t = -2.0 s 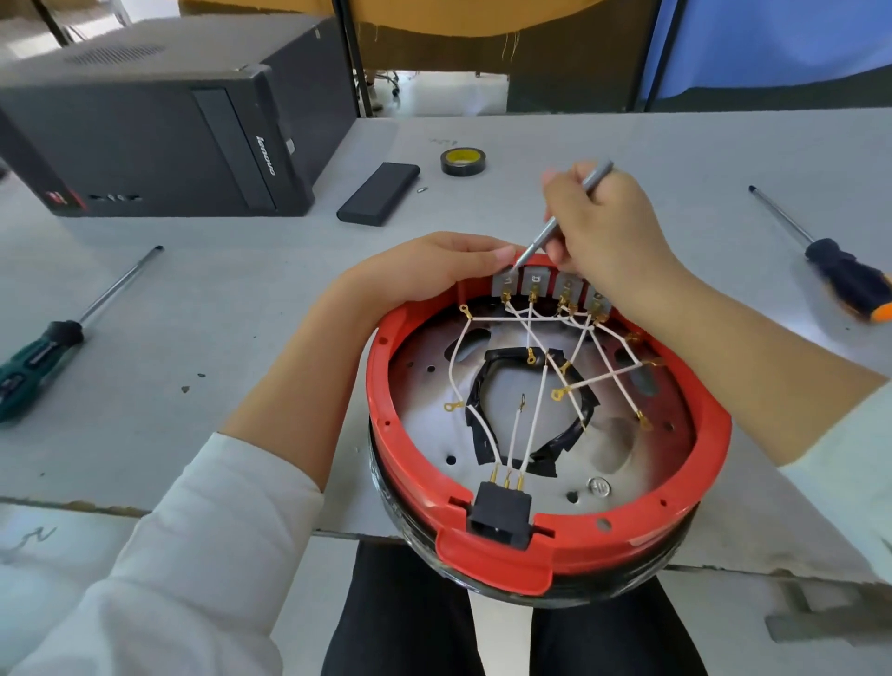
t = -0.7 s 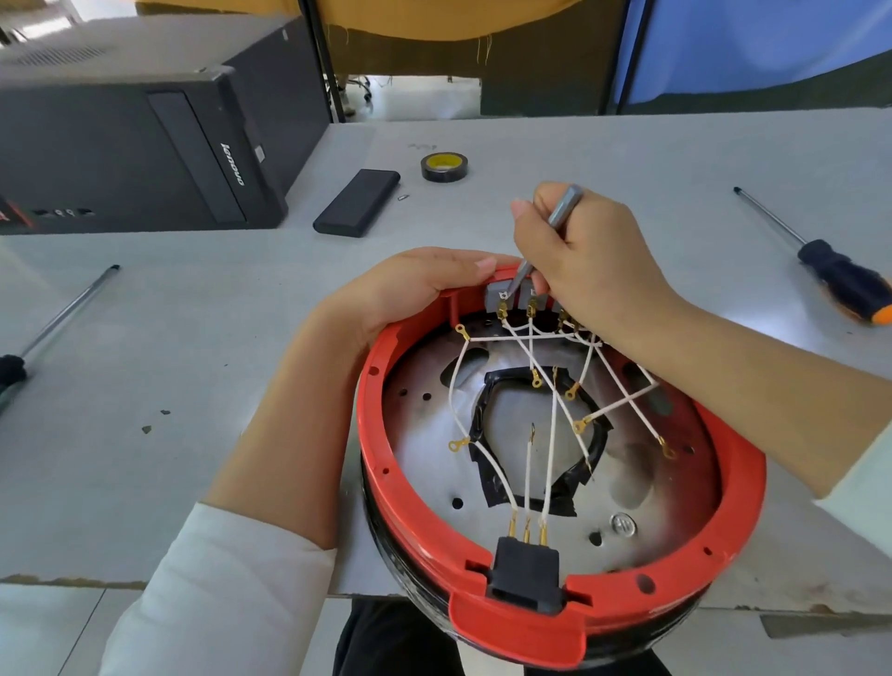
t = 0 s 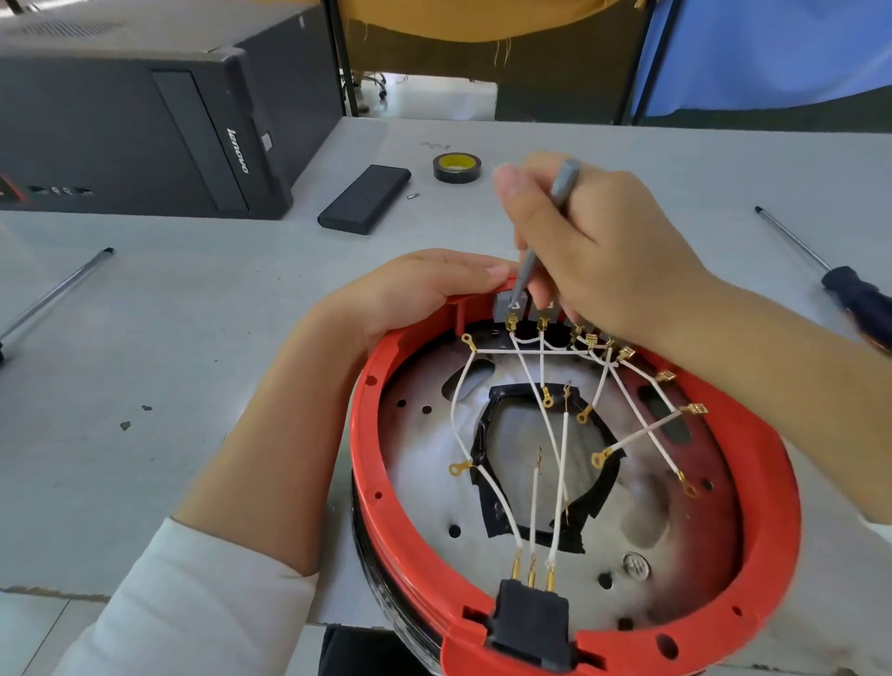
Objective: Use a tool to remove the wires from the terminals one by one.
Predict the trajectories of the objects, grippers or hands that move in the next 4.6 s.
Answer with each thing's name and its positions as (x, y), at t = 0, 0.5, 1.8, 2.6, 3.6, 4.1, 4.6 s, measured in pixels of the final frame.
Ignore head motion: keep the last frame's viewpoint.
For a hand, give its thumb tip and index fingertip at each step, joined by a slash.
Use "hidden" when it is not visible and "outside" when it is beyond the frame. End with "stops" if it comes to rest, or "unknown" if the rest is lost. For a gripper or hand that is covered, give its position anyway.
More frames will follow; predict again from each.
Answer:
small silver screwdriver: (542, 234) (497, 258) (503, 254) (589, 293) (578, 366) (689, 115) (540, 191)
round red and steel cooker base: (571, 488) (573, 489) (572, 490) (565, 486) (560, 488) (560, 470) (566, 453)
long white wire with brass terminals: (539, 404) (557, 405) (584, 443) (586, 447) (559, 392) (589, 180) hidden
left hand: (506, 279)/(539, 286) (497, 278)/(519, 285) (495, 284)/(516, 303) (500, 282)/(542, 287) (502, 280)/(540, 284) (506, 275)/(537, 280) (503, 276)/(538, 273)
right hand: (506, 172)/(528, 241) (442, 227)/(498, 255) (457, 202)/(500, 260) (525, 301)/(533, 329) (558, 387)/(574, 375) (618, 106)/(672, 102) (546, 206)/(530, 194)

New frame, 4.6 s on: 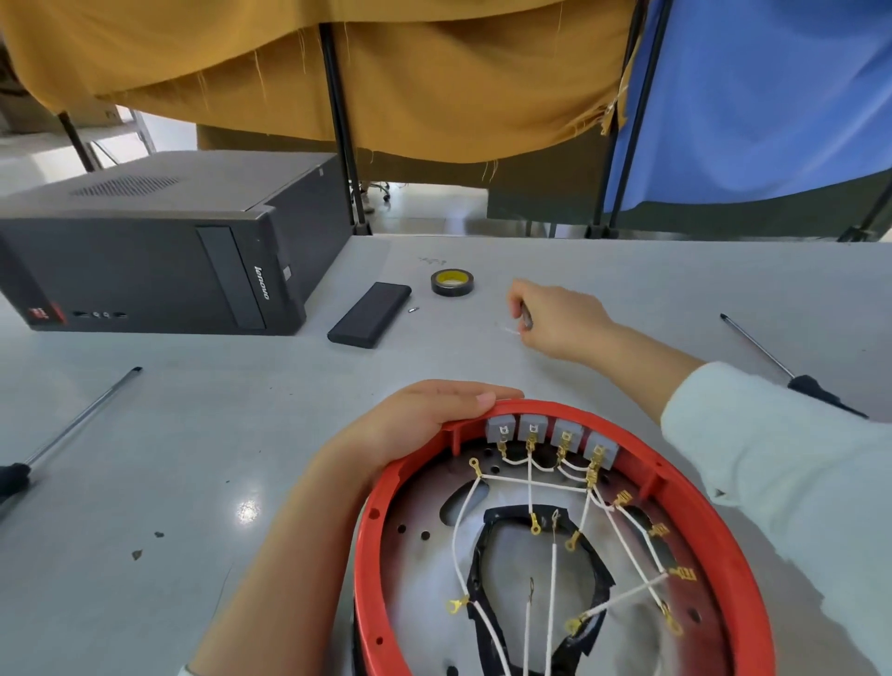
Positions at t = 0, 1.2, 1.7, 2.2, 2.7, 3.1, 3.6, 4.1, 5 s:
small silver screwdriver: (524, 312) (590, 324) (546, 360) (545, 378) (537, 360) (550, 373) (540, 363) (537, 352) (484, 368)
round red and steel cooker base: (560, 578) (555, 592) (537, 579) (541, 579) (543, 575) (543, 578) (544, 578) (544, 578) (556, 585)
left hand: (493, 402)/(524, 396) (489, 400)/(523, 396) (462, 392)/(491, 384) (464, 392)/(493, 384) (462, 393)/(494, 383) (465, 393)/(494, 385) (465, 392)/(494, 384) (467, 395)/(500, 389) (471, 393)/(500, 391)
right hand: (530, 325)/(515, 315) (546, 278)/(510, 331) (508, 328)/(533, 370) (507, 344)/(539, 381) (506, 339)/(538, 371) (497, 341)/(541, 381) (504, 349)/(532, 376) (495, 309)/(522, 361) (434, 343)/(490, 381)

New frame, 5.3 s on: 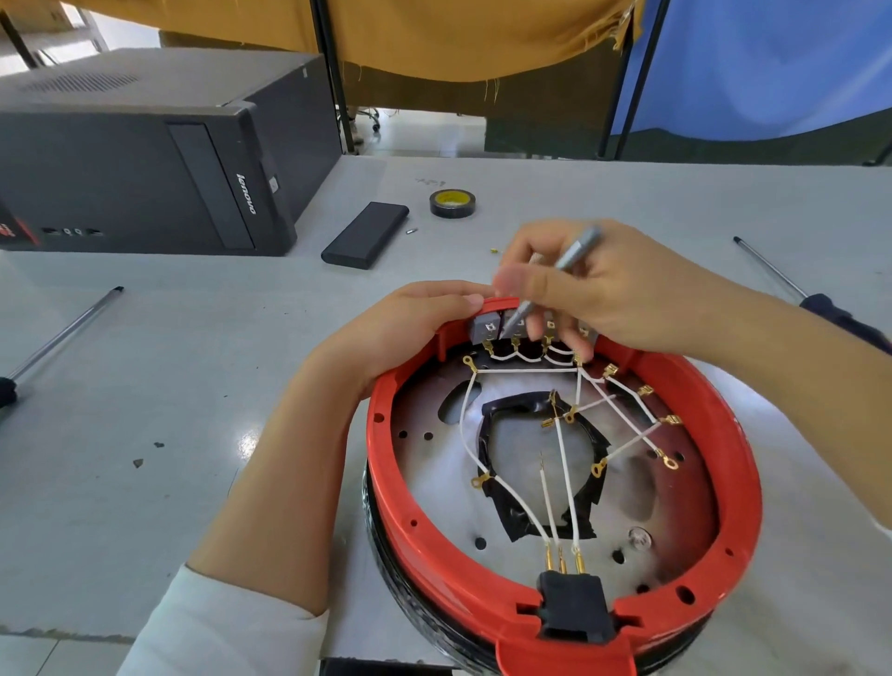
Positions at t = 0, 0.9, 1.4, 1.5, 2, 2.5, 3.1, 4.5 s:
small silver screwdriver: (552, 279) (570, 364) (558, 360) (558, 336) (617, 200) (539, 238) (548, 221) (608, 290)
round red and steel cooker base: (562, 488) (559, 486) (562, 487) (562, 483) (562, 473) (572, 453) (574, 444) (559, 493)
short white wire with brass terminals: (585, 407) (568, 420) (545, 402) (536, 386) (556, 255) (522, 264) (529, 254) (573, 260)
left hand: (480, 305)/(514, 303) (482, 303)/(513, 297) (482, 304)/(513, 297) (480, 305)/(512, 298) (481, 306)/(512, 299) (483, 302)/(515, 295) (487, 297)/(517, 293) (533, 284)/(520, 311)
right hand: (490, 258)/(498, 294) (553, 386)/(536, 392) (543, 393)/(543, 379) (542, 386)/(547, 362) (547, 242)/(595, 213) (530, 258)/(528, 246) (541, 247)/(537, 237) (574, 273)/(619, 298)

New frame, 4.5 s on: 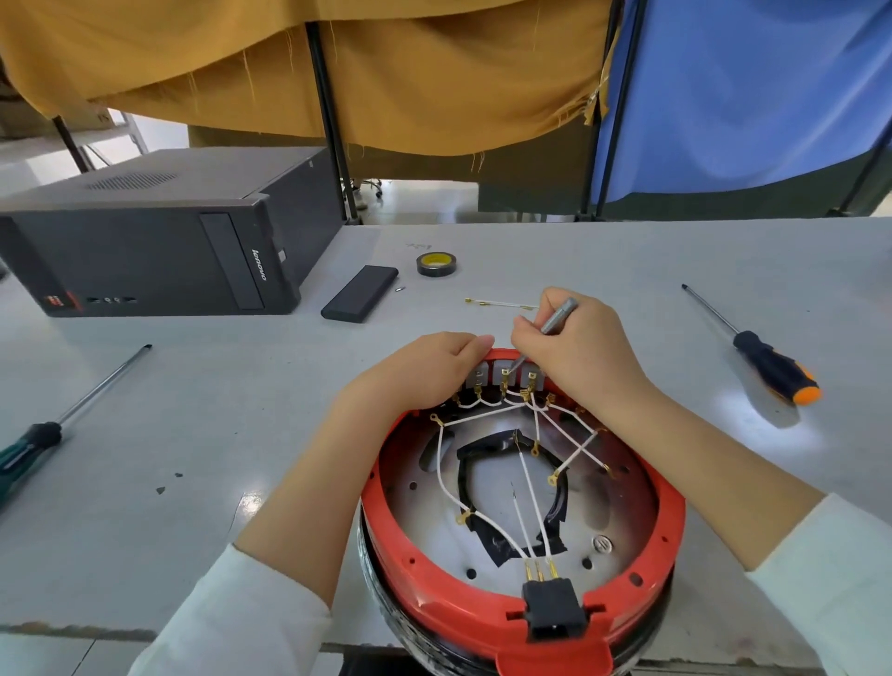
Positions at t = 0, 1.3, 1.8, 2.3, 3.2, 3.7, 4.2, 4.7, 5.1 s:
small silver screwdriver: (544, 332) (539, 331) (540, 332) (540, 332) (514, 348) (517, 348) (522, 340) (526, 331) (530, 332)
left hand: (489, 329)/(484, 352) (489, 328)/(468, 368) stops
right hand: (518, 319)/(550, 338) (515, 314)/(545, 339) (515, 325)/(542, 338) (514, 322)/(543, 337) (480, 325)/(515, 342) (484, 321)/(522, 350) (490, 313)/(526, 347) (499, 297)/(521, 340) (505, 301)/(527, 339)

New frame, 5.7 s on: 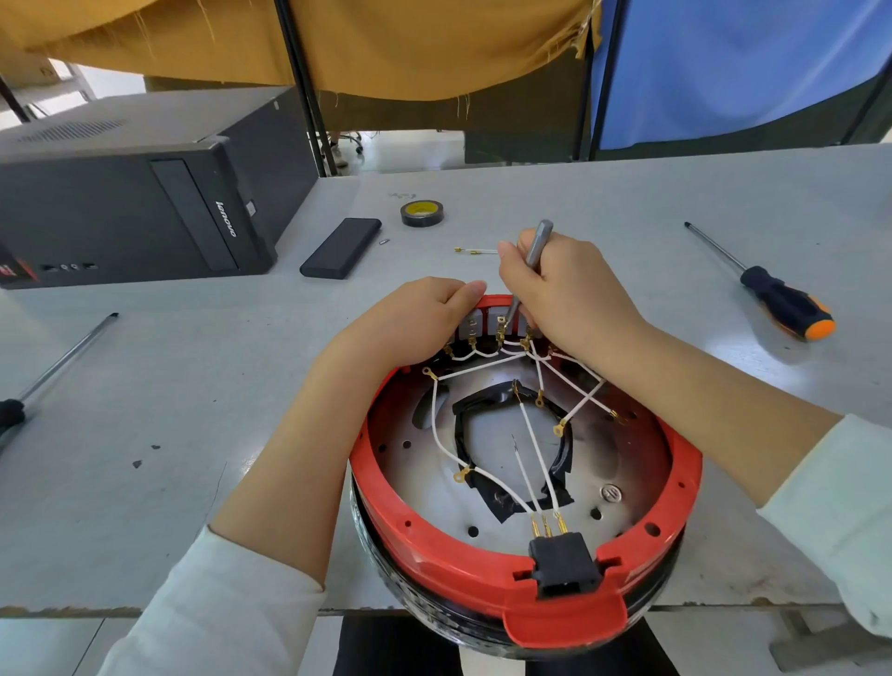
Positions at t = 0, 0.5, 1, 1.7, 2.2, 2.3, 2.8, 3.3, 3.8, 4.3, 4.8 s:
small silver screwdriver: (527, 272) (507, 286) (478, 289) (479, 271) (545, 269) (536, 271) (523, 273) (519, 273) (516, 268) (527, 272) (526, 270)
left hand: (483, 275)/(458, 321) (482, 275)/(456, 323) (437, 301)/(462, 308) (461, 277)/(461, 316) (476, 273)/(463, 316) stops
right hand: (499, 239)/(520, 281) (467, 262)/(509, 282) (435, 269)/(475, 281) (436, 246)/(480, 284) (516, 240)/(537, 288) (509, 244)/(534, 288) (495, 252)/(525, 284) (493, 250)/(524, 285) (490, 247)/(516, 280) (501, 247)/(527, 284) (503, 246)/(523, 286)

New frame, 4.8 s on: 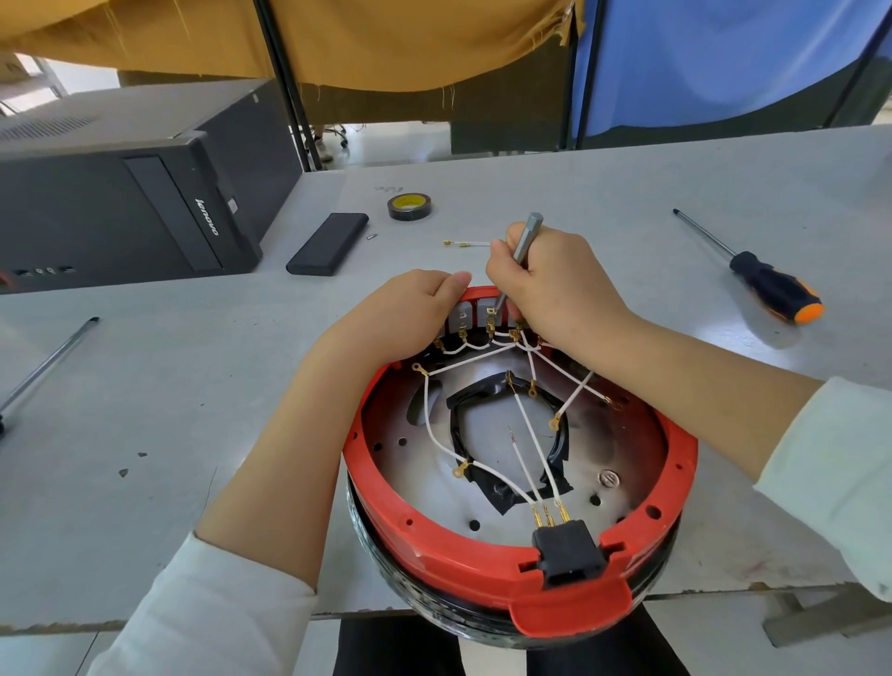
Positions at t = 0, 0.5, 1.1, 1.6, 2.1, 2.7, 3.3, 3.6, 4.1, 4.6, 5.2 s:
small silver screwdriver: (517, 262) (510, 256) (512, 259) (490, 249) (464, 275) (473, 266) (472, 267) (474, 261) (541, 254) (519, 264) (514, 259)
left hand: (466, 264)/(446, 313) (467, 264)/(448, 310) (467, 263)/(452, 303) (464, 267)/(447, 316) (440, 285)/(445, 315) (456, 267)/(441, 310) (459, 267)/(446, 314) (458, 268)/(449, 311) (465, 267)/(441, 313) stops
right hand: (493, 237)/(515, 278) (488, 238)/(510, 268) (488, 237)/(515, 274) (453, 226)/(486, 271) (429, 252)/(456, 278) (438, 239)/(473, 278) (433, 241)/(459, 287) (438, 239)/(471, 280) (511, 234)/(533, 272) (489, 250)/(523, 278) (494, 241)/(521, 270)

